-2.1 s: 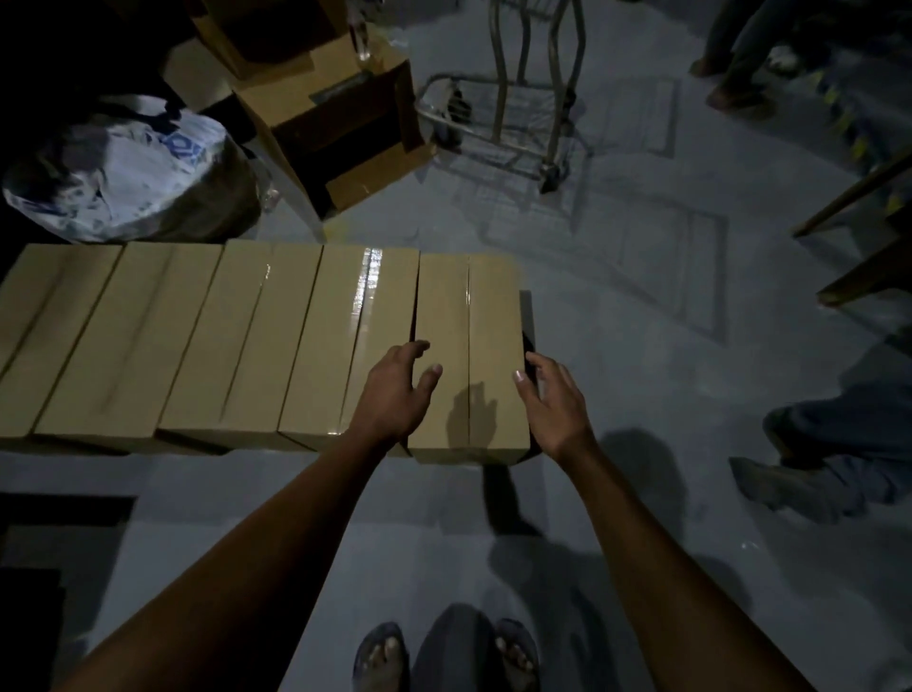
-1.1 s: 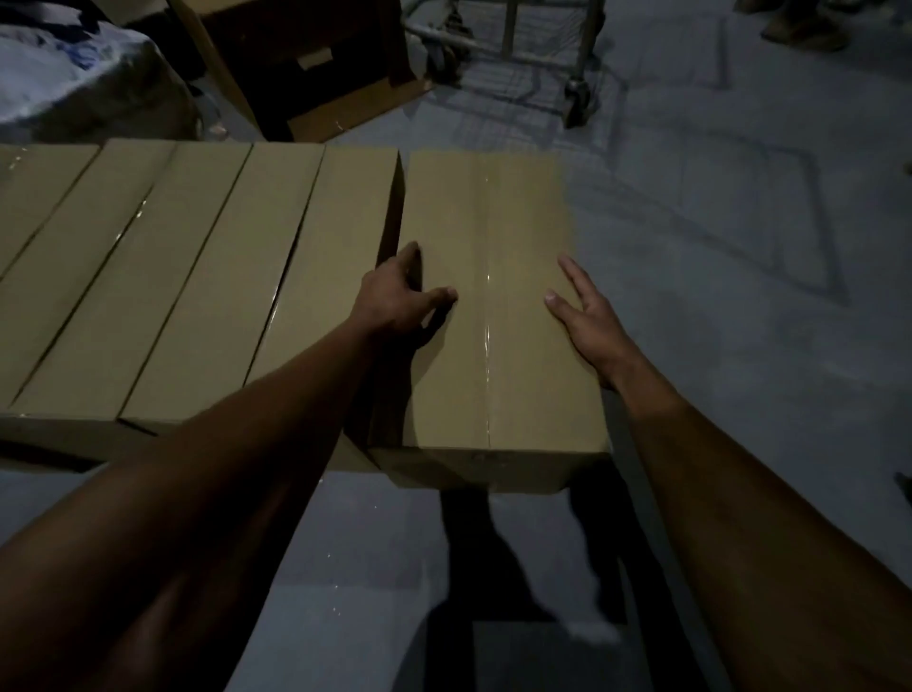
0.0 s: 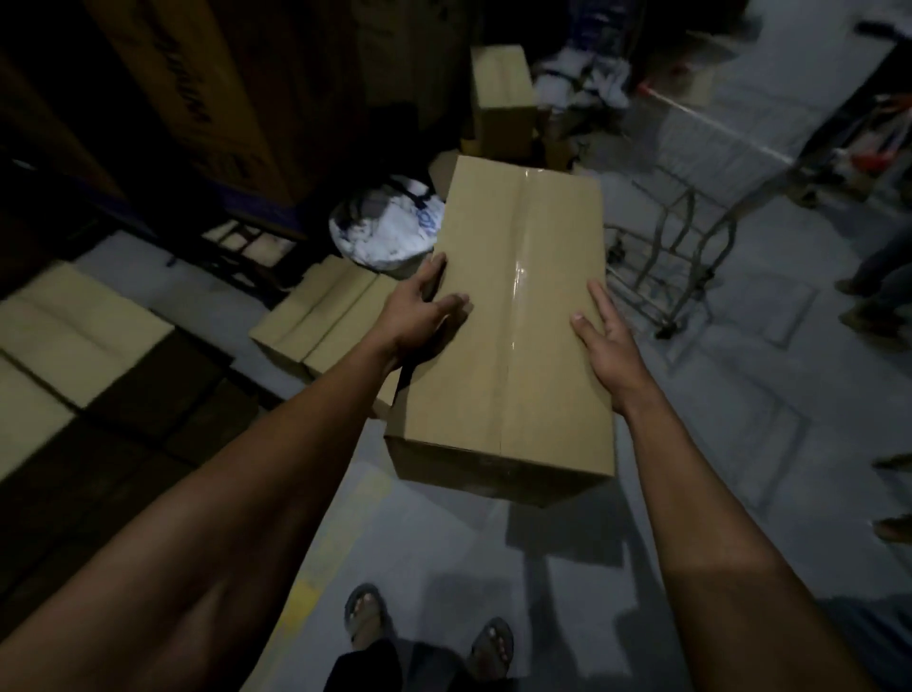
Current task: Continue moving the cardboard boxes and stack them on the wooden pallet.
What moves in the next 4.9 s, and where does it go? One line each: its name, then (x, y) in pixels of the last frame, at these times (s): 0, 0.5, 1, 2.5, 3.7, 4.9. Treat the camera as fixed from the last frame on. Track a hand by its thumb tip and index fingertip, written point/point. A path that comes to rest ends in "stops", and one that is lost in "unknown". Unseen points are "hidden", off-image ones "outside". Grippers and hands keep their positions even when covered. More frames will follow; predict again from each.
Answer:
taped brown cardboard box: (510, 325) (187, 319) outside outside outside outside
left hand: (469, 306)/(445, 265) (44, 307)/(7, 271) outside outside outside outside
right hand: (573, 312)/(592, 277) (214, 278)/(222, 229) outside outside outside outside

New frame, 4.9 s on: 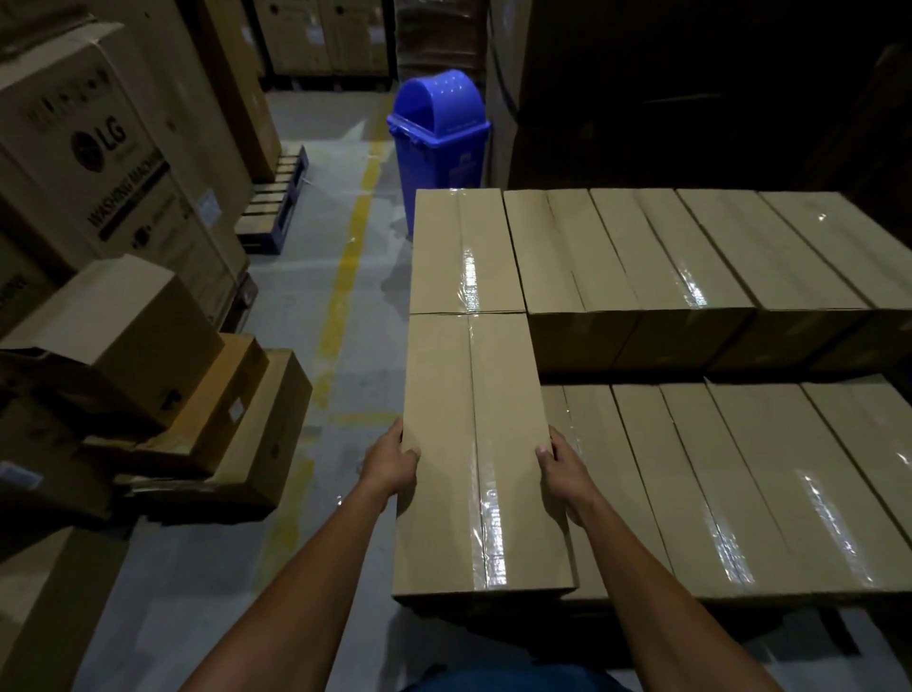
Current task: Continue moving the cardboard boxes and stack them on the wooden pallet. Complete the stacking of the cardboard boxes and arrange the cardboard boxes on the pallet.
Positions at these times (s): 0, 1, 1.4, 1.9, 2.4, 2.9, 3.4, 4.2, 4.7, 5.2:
taped brown cardboard box: (477, 445) (472, 440) (460, 439) stops
left hand: (414, 452)/(414, 424) (488, 461)/(484, 431) (665, 550)/(662, 514) outside outside outside outside outside outside outside
right hand: (540, 449)/(539, 428) (594, 500)/(587, 487) (753, 596)/(740, 580) outside outside outside outside outside outside outside

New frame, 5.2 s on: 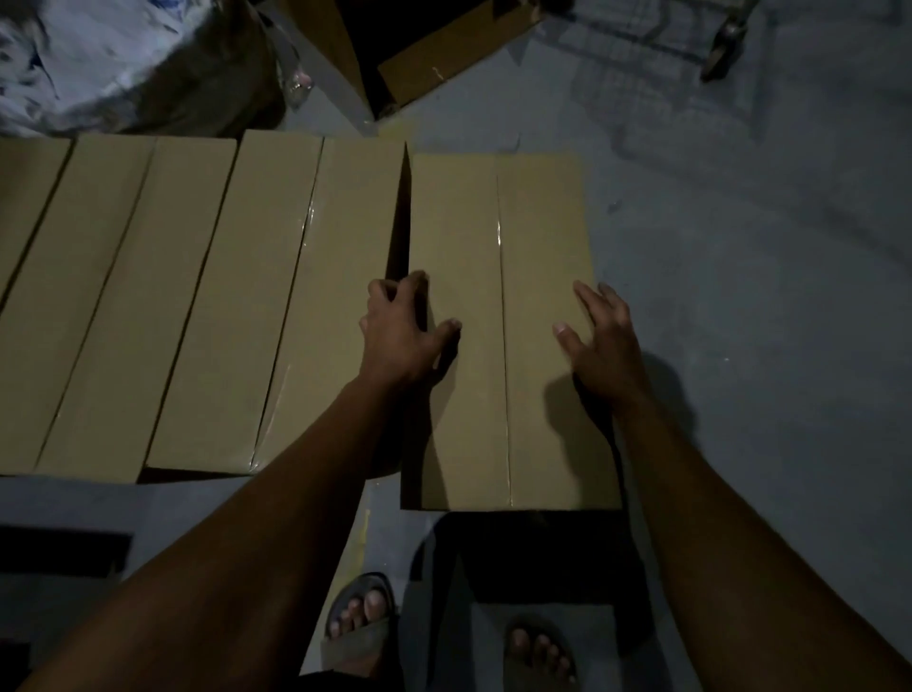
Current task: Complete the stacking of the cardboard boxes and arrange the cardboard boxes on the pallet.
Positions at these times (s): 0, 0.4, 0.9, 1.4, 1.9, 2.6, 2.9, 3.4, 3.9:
taped brown cardboard box: (504, 325) (513, 329) (545, 324) (590, 109) hidden hidden hidden hidden hidden
left hand: (460, 322)/(421, 274) (487, 326)/(448, 268) (515, 317)/(458, 233) unknown
right hand: (561, 324)/(578, 284) (562, 319)/(587, 273) (622, 301)/(663, 226) unknown

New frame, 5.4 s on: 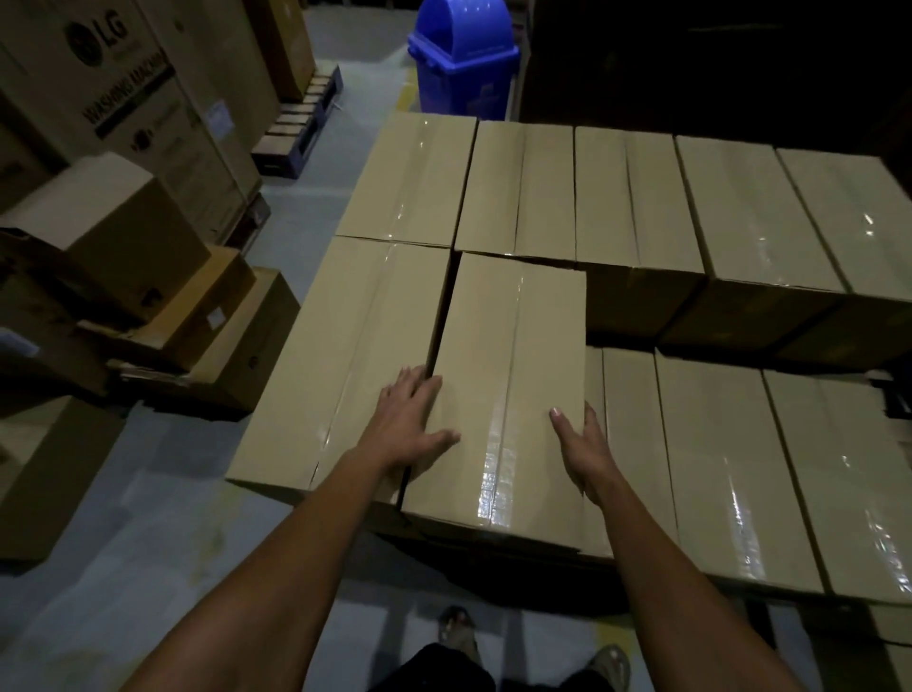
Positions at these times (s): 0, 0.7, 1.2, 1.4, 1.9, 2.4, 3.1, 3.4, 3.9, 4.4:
left hand: (459, 432)/(437, 374) (418, 525)/(423, 414) (422, 527)/(426, 415) (440, 513)/(431, 413) (658, 527)/(653, 484) outside outside outside outside outside
right hand: (552, 406)/(577, 398) (552, 400)/(571, 391) (551, 399)/(572, 390) (554, 417)/(574, 395) (716, 553)/(724, 522) outside outside outside outside outside

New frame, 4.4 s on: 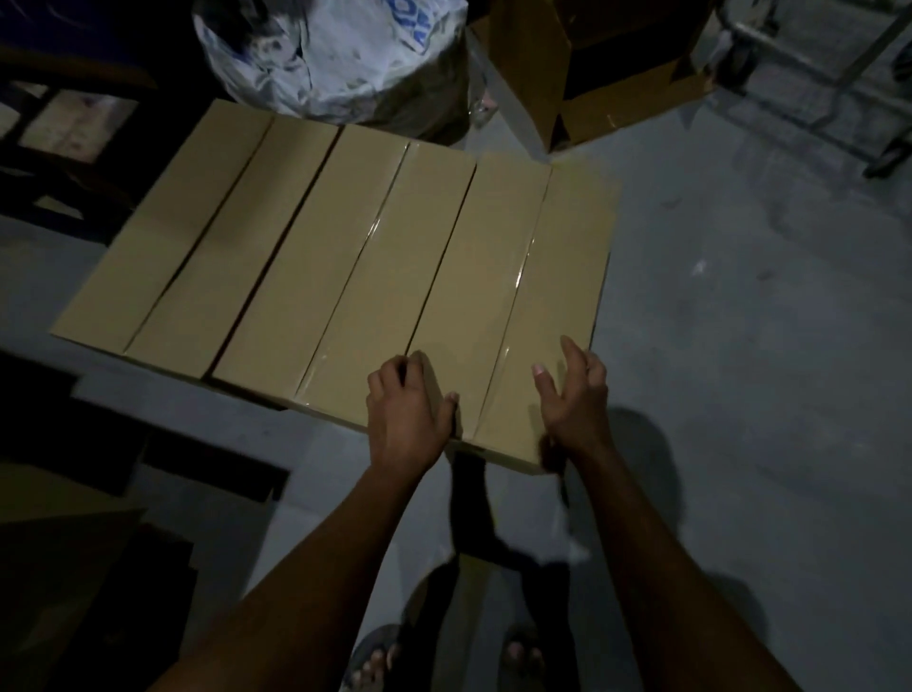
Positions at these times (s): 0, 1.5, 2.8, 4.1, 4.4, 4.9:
taped brown cardboard box: (510, 307) (611, 270) hidden hidden hidden hidden
left hand: (452, 394)/(416, 358) (611, 165)/(501, 5) unknown
right hand: (539, 367)/(563, 341) (809, 223)/(880, 103) unknown

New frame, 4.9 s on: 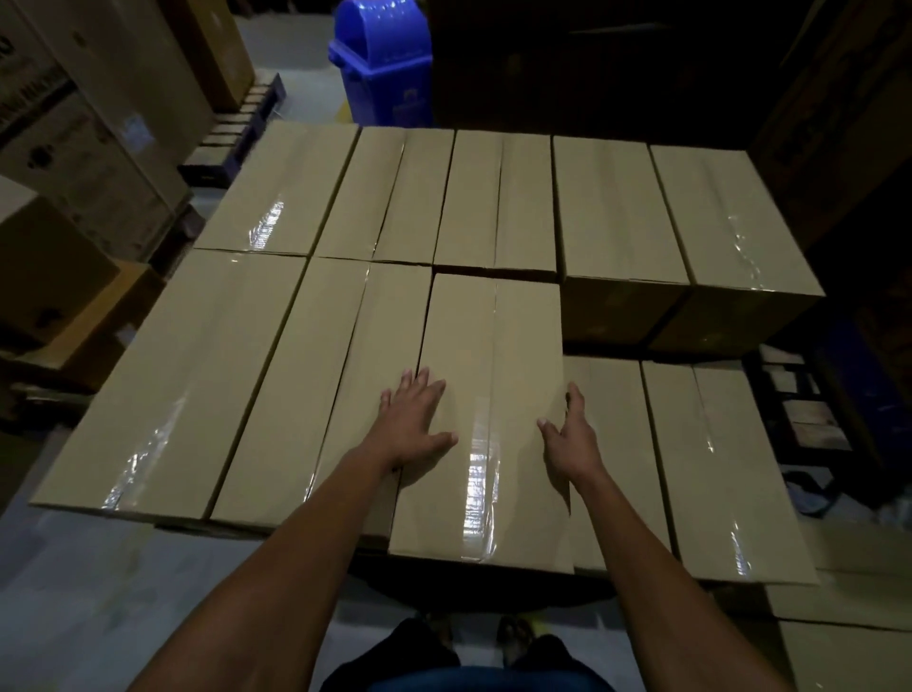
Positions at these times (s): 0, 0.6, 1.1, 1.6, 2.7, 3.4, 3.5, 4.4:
taped brown cardboard box: (487, 414) (479, 435) (479, 423) (477, 425) (627, 557) hidden hidden hidden
left hand: (456, 434)/(440, 376) (423, 581)/(438, 458) (425, 558)/(437, 457) (441, 526)/(439, 455) outside outside outside (908, 684)/(907, 657)
right hand: (541, 424)/(570, 385) (518, 461)/(564, 437) (520, 448)/(560, 420) (523, 455)/(559, 428) outside outside outside outside

